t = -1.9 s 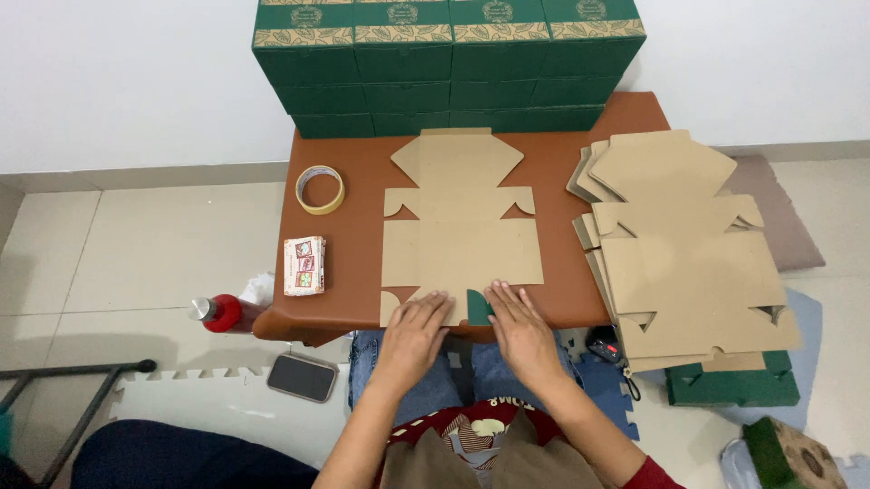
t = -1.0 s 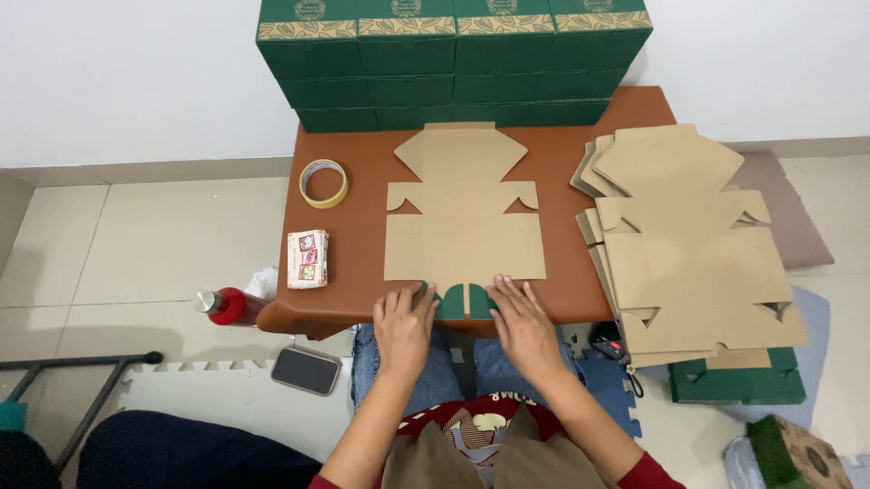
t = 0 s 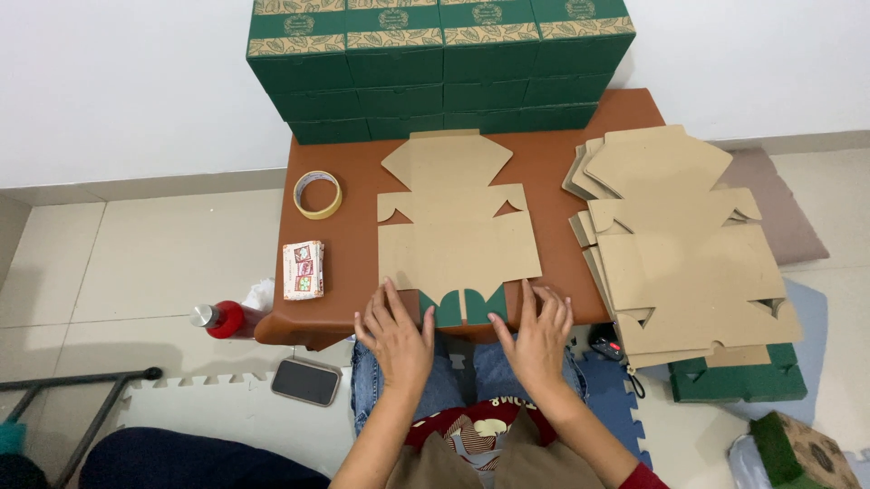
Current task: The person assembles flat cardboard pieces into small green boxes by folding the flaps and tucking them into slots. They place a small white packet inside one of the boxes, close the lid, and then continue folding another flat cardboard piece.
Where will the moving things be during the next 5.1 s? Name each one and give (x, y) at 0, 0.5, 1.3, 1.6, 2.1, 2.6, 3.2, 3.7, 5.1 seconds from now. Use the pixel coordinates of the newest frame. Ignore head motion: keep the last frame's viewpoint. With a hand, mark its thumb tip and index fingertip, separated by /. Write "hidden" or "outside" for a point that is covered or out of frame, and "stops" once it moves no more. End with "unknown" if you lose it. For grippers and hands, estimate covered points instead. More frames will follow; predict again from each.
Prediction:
left hand: (432, 308)/(390, 282) (431, 310)/(389, 280) (432, 317)/(450, 268) (440, 299)/(434, 255) (446, 250)/(441, 224) (450, 253)/(435, 228) (455, 237)/(430, 209) (433, 199)/(399, 181) (443, 201)/(417, 163)
right hand: (490, 316)/(524, 285) (486, 307)/(487, 274) (470, 274)/(479, 243) (473, 273)/(479, 249) (476, 245)/(483, 225) (475, 238)/(478, 213) (489, 205)/(478, 199) (481, 191)/(499, 169) (538, 346)/(526, 332)

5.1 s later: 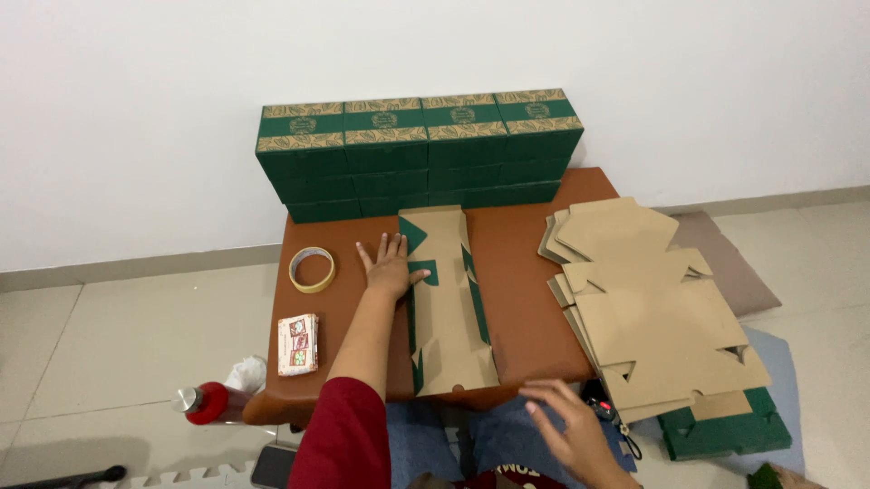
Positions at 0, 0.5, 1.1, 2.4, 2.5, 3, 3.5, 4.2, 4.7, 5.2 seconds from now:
green and brown folding cardboard box: (444, 299) (444, 309) (443, 312) (431, 308) (432, 309) (429, 309) (423, 308) (445, 307) (441, 321) (439, 323)
left hand: (429, 270)/(403, 237) (410, 281)/(400, 265) (392, 350)/(379, 320) (458, 339)/(459, 338) (458, 342)/(461, 342) (454, 342)/(459, 343) (460, 344)/(463, 346) (424, 371)/(428, 372) (443, 425)/(439, 394) (417, 404)/(417, 403)
right hand: (530, 406)/(518, 393) (422, 427)/(435, 389) (559, 383)/(546, 350) (495, 365)/(490, 366) (497, 356)/(495, 355) (500, 357)/(499, 358) (478, 360)/(477, 359) (545, 359)/(532, 356) (458, 391)/(443, 371) (448, 377)/(448, 380)

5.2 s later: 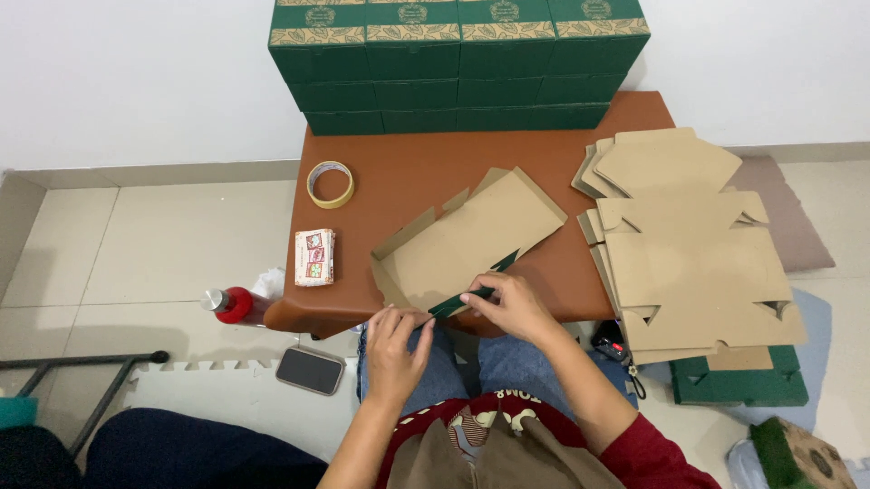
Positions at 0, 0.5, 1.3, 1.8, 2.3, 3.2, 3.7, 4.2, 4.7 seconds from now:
left hand: (433, 323)/(433, 321) (447, 311)/(448, 310) (445, 303)/(445, 304) (450, 306)/(450, 309) (452, 302)/(453, 305) (457, 293)/(463, 282) (408, 245)/(414, 243) (429, 257)/(426, 251) (435, 263)/(438, 259)
right hand: (466, 300)/(465, 303) (467, 294)/(462, 295) (499, 283)/(492, 281) (496, 281)/(476, 266) (495, 281)/(475, 284) (465, 305)/(464, 280) (480, 291)/(474, 285) (475, 287)/(467, 282) (464, 292)/(457, 288)

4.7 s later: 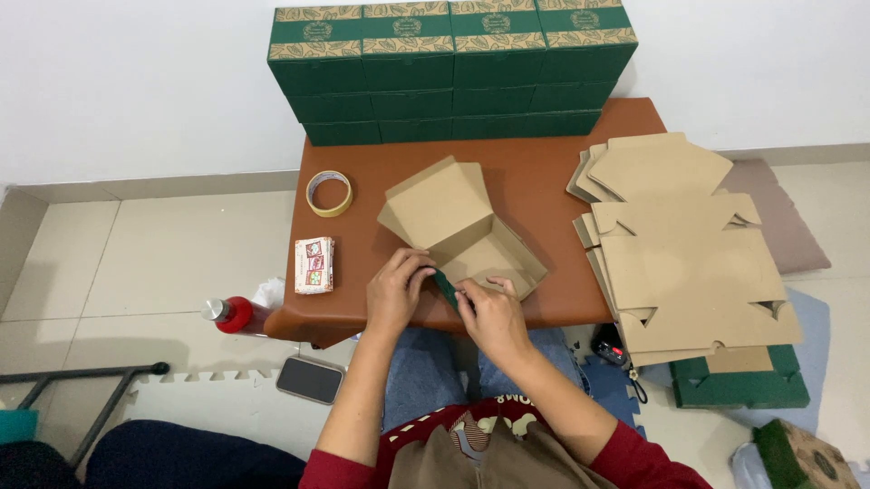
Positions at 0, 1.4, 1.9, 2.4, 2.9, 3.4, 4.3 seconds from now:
green and brown folding cardboard box: (464, 236) (464, 230) (461, 235) (475, 218) stops
left hand: (433, 269)/(436, 266) (432, 263)/(439, 267) (475, 320)/(471, 294) (440, 274)/(440, 263) (306, 296)/(273, 274) (339, 296)/(305, 286) (314, 272)/(292, 245)
right hand: (462, 297)/(455, 294) (455, 289)/(453, 288) (547, 284)/(517, 270) (521, 276)/(516, 268) (337, 305)/(337, 265) (334, 280)/(327, 246) (333, 261)/(334, 256)

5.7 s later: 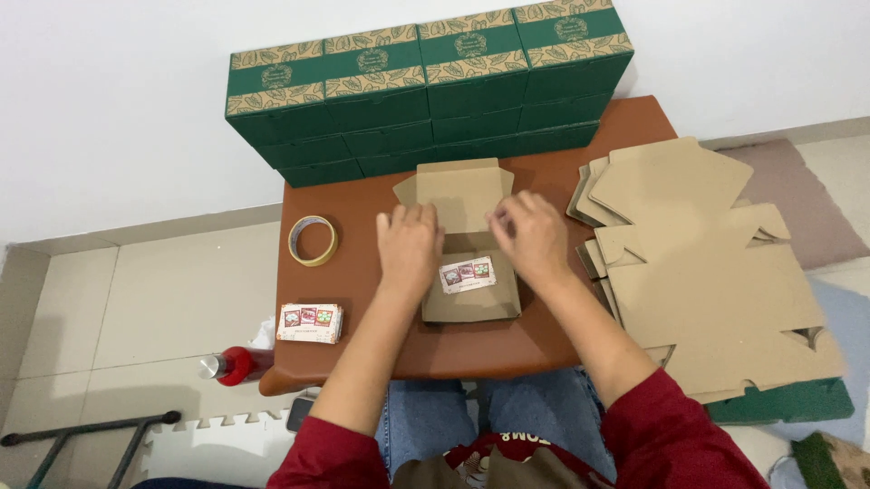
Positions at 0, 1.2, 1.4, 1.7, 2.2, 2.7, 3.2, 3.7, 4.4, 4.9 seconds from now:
green and brown folding cardboard box: (464, 251) (473, 288) (475, 289) (476, 298) (476, 294) (472, 294) (475, 289) (519, 273) (667, 117) (635, 97)
left hand: (439, 230)/(432, 216) (422, 311)/(420, 263) (428, 318)/(421, 267) (429, 334)/(420, 279) (451, 342)/(447, 314) (445, 339)/(443, 326) (445, 335)/(445, 335) (479, 324)/(479, 310) (540, 310)/(527, 272) (535, 310)/(527, 277)
right hand: (494, 222)/(499, 220) (530, 296)/(506, 257) (534, 304)/(507, 264) (542, 315)/(509, 269) (535, 319)/(521, 293) (530, 318)/(521, 310) (525, 316)/(522, 309) (577, 308)/(572, 301) (714, 148)/(716, 146) (681, 117)/(678, 115)

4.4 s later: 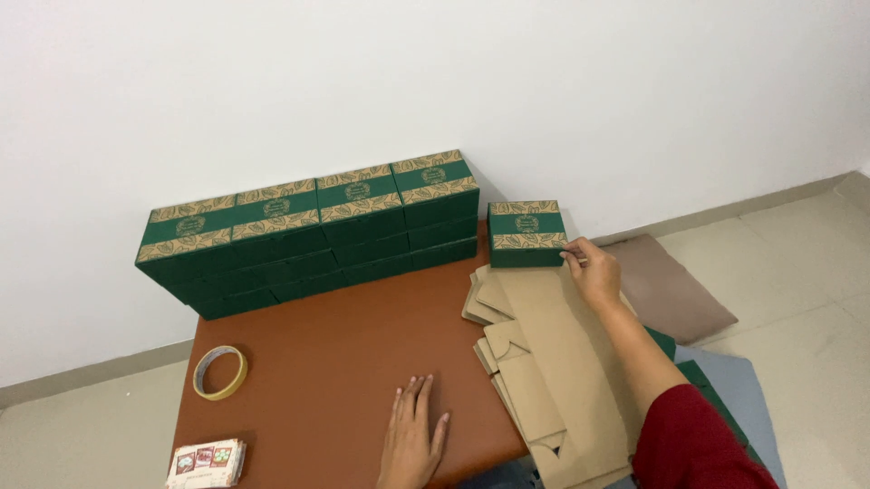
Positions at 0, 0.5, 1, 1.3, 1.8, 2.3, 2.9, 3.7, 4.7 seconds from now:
green and brown folding cardboard box: (526, 232) (506, 218) stops
flat brown and green cardboard box blank: (578, 369) (578, 369) (578, 369) (578, 369) (579, 366) (579, 363) (578, 363) (575, 361) (368, 405)
left hand: (445, 414)/(430, 378) (444, 415)/(433, 382) (446, 413)/(434, 381) (446, 414)/(433, 382) (561, 475)/(556, 446) (570, 473)/(558, 435) (563, 463)/(558, 430) (556, 443)/(570, 431) outside/(269, 478)
right hand: (564, 253)/(565, 251) (542, 231)/(539, 229) (536, 248)/(535, 219) (576, 401)/(567, 360) (599, 486)/(594, 430) (599, 475)/(589, 429) (605, 462)/(592, 428) (654, 449)/(628, 412) (410, 453)/(409, 448)

